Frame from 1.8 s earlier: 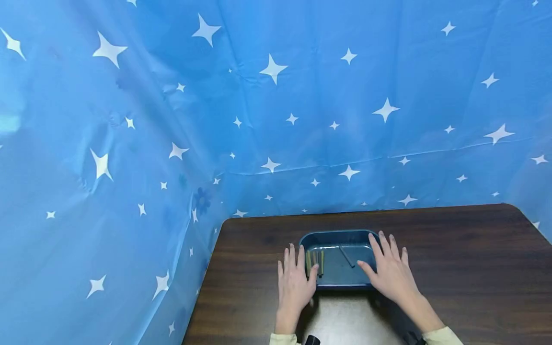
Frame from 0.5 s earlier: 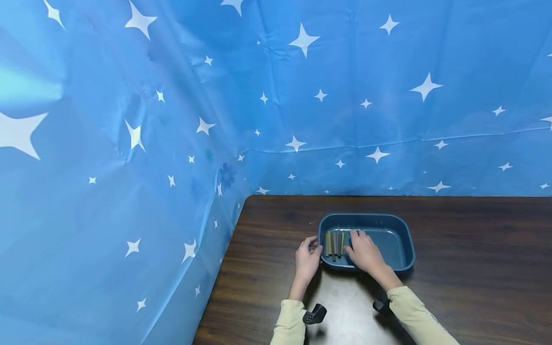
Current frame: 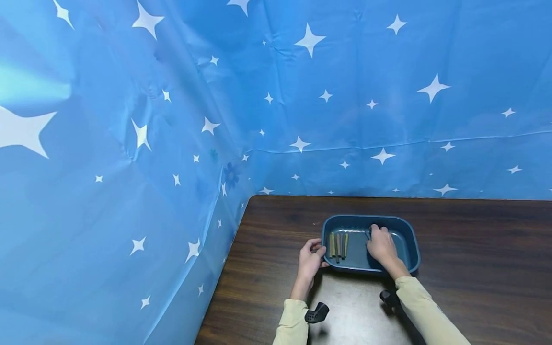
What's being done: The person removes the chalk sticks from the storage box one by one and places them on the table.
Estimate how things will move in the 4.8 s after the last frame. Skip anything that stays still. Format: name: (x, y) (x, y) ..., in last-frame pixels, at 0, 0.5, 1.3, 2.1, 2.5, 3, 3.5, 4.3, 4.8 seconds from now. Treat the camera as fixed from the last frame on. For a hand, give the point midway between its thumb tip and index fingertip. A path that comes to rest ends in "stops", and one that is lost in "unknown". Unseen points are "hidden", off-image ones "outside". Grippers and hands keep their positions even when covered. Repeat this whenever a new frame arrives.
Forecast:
blue-gray chalk stick: hidden (359, 239) (441, 232) (469, 262) (471, 265) stops
right hand: (357, 230) (347, 228) (422, 219) (452, 246) (450, 248) (448, 228) (411, 210) (342, 223) (337, 232)

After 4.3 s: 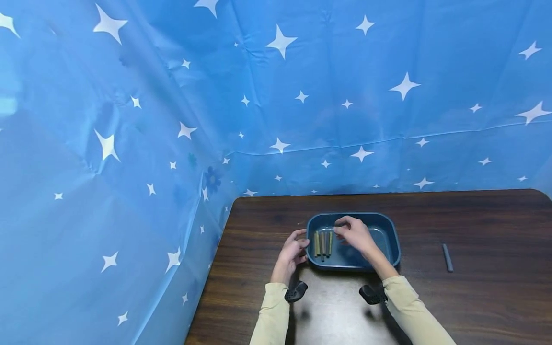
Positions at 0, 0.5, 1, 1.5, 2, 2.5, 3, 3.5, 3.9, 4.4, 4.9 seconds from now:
dark gray chalk stick: hidden hidden hidden (323, 243) (322, 241) (371, 227) (422, 228) (454, 246) (456, 258) (454, 257) (451, 258)
right hand: (324, 222) (321, 231) (317, 231) (317, 232) (314, 225) (360, 212) (406, 214) (436, 232) (437, 241) (436, 241) (416, 226)

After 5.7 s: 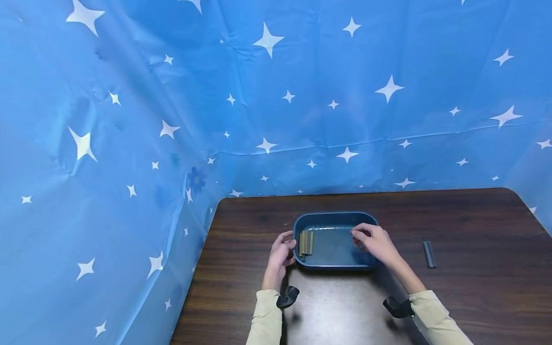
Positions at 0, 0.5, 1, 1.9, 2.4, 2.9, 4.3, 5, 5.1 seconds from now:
yellow-green chalk stick: (311, 242) (311, 242) (311, 242) (312, 238) (312, 238) (311, 239) (343, 226) (355, 226) (361, 225)
right hand: (340, 228) (322, 231) (310, 236) (300, 235) (300, 236) (300, 233) (330, 214) (343, 214) (348, 213)

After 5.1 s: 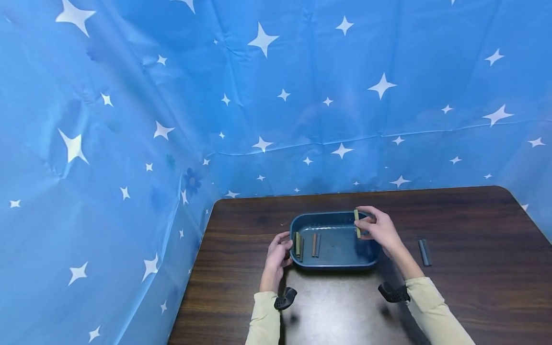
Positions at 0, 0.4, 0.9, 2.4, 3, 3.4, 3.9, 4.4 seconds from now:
yellow-green chalk stick: (357, 223) (387, 220) (428, 235) (432, 251) stops
right hand: (344, 211) (372, 207) (411, 222) (417, 237) (420, 225) (393, 216) (339, 226) (307, 234)

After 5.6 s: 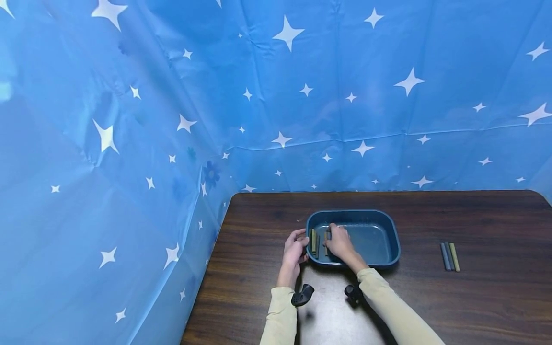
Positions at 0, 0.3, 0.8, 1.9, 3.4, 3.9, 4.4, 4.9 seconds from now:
light blue-gray chalk stick: (329, 237) (330, 239) (361, 223) (447, 235) (460, 256) stops
right hand: (317, 231) (319, 228) (348, 210) (429, 221) (442, 240) (450, 237) (425, 216) (384, 212)

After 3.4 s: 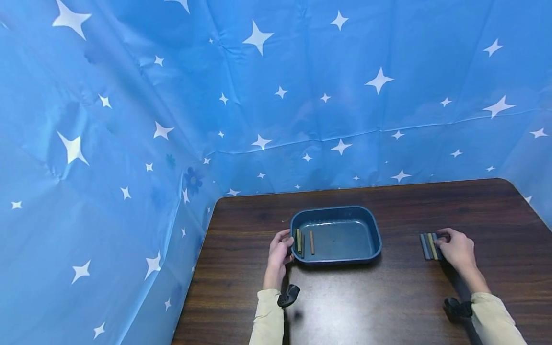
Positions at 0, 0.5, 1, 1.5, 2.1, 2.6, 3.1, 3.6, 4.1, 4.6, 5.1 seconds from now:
orange-brown chalk stick: (312, 242) (312, 242) (312, 242) (312, 242) (312, 242) (312, 242) (312, 242) (305, 240) (304, 242) (309, 236) (348, 220)
right hand: (420, 231) (427, 228) (402, 210) (364, 208) (327, 219) (310, 229) (303, 232) (296, 232) (295, 233) (299, 223) (337, 209)

